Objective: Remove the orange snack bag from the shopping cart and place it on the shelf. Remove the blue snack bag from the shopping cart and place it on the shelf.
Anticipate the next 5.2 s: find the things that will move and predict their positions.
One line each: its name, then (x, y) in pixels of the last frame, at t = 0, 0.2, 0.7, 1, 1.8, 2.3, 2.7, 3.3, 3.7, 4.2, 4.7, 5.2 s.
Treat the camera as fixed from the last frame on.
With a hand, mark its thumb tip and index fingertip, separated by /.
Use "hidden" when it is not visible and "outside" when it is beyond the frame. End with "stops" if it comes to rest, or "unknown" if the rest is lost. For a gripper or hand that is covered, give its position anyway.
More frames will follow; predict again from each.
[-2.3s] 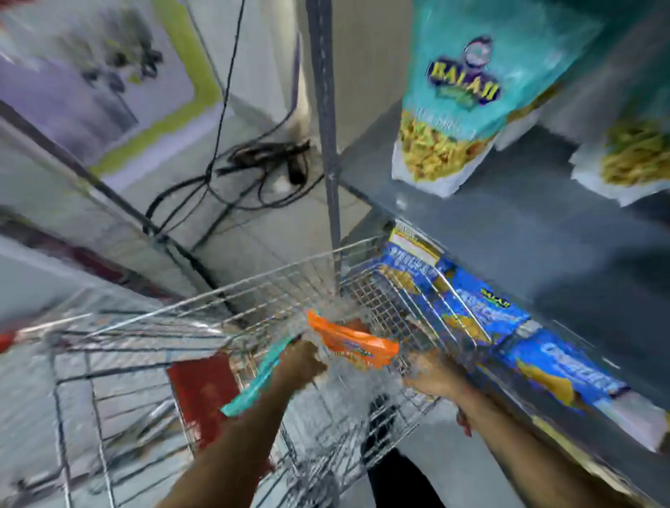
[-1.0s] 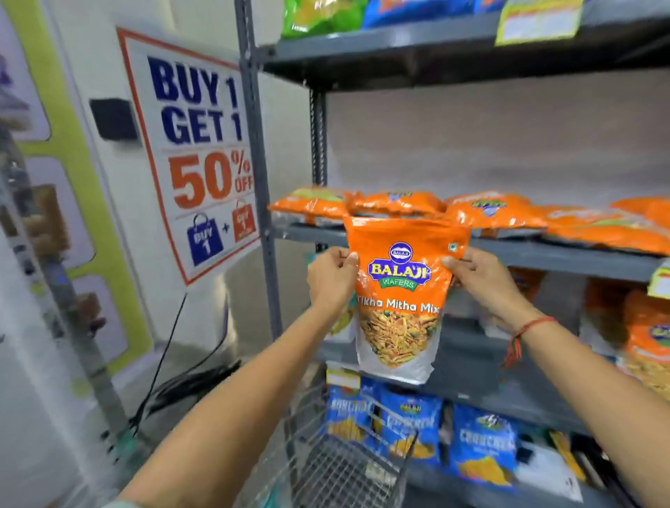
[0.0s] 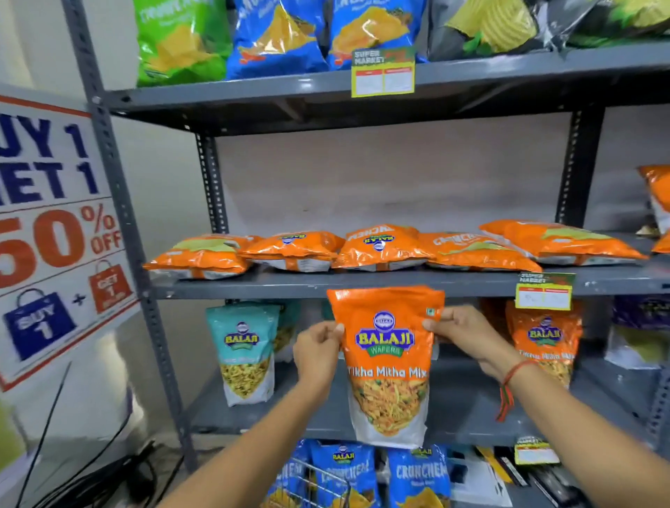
orange Balaji Tikha Mitha Mix pouch: (386, 363) (416, 370) (442, 349) (437, 352) (430, 351) stops
teal Balaji Khatta Mitha Mix pouch: outside outside outside outside outside outside outside outside (258, 398) (306, 297) (309, 354) (333, 350)
left hand: (342, 325)/(349, 334) (377, 340)/(382, 344) (412, 328)/(415, 333) (407, 332)/(410, 336) (174, 386)/(167, 383) outside outside outside (213, 375)/(216, 383) (252, 260)/(254, 267) (267, 335)/(263, 342) (303, 340)/(304, 343)
right hand: (420, 323)/(418, 327) (444, 338)/(442, 341) (468, 323)/(466, 331) (461, 329)/(459, 333) (245, 353)/(249, 336) outside outside outside (293, 360)/(315, 375) (337, 252)/(336, 263) (336, 328)/(335, 334) (352, 333)/(362, 343)

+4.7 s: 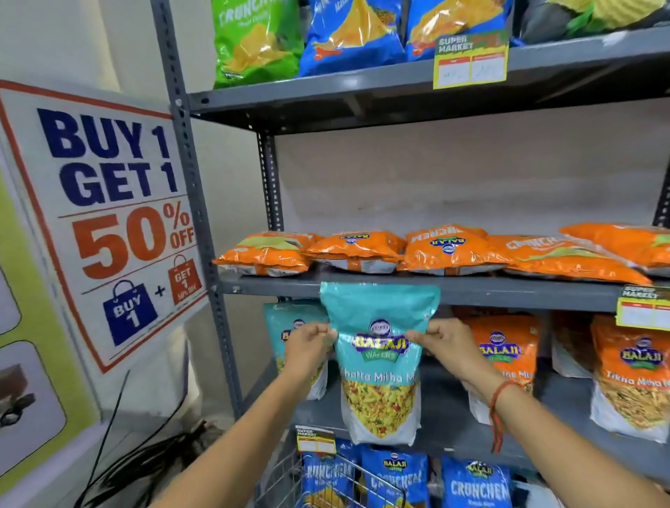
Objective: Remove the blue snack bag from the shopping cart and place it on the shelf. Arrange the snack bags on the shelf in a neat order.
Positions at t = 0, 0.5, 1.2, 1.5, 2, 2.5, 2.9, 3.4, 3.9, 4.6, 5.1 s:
orange Balaji Tikha Mitha Mix pouch: (505, 361) (505, 361) (505, 361) (505, 361) (505, 361) (505, 361) (495, 377) (503, 371) (508, 367) stops
teal Balaji Khatta Mitha Mix pouch: (380, 361) (393, 358) (401, 365) (399, 368) (400, 364) (401, 356) stops
orange Balaji Tikha Mitha Mix pouch: (631, 377) (631, 377) (631, 377) (631, 377) (631, 377) (631, 377) (631, 377) (631, 377) (631, 377) (647, 384) (649, 371)
left hand: (333, 337)/(331, 345) (361, 343)/(363, 347) (389, 393)/(370, 373) (389, 410)/(376, 389) (390, 394)/(372, 376) (464, 404)/(453, 389) (495, 417)/(466, 399) (507, 413)/(477, 395) (628, 426)/(584, 395) (627, 430)/(590, 402) (507, 388)/(486, 358)
right hand: (406, 335)/(405, 342) (413, 340)/(423, 350) (414, 399)/(421, 373) (408, 414)/(411, 390) (413, 410)/(426, 380) (503, 407)/(510, 385) (524, 422)/(535, 399) (523, 415)/(526, 391) (657, 439)/outside (644, 434)/outside (548, 386)/(583, 372)

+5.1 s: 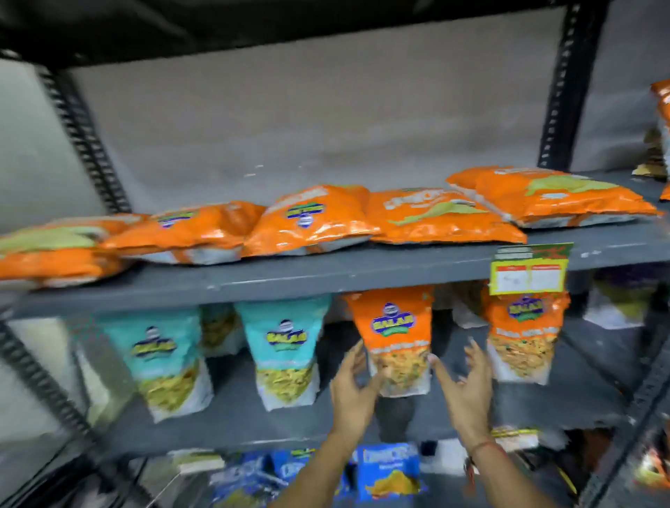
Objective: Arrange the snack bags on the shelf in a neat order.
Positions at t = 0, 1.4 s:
left hand: (387, 376)/(366, 344) (175, 413)/(150, 391)
right hand: (431, 362)/(465, 340) (182, 421)/(206, 376)

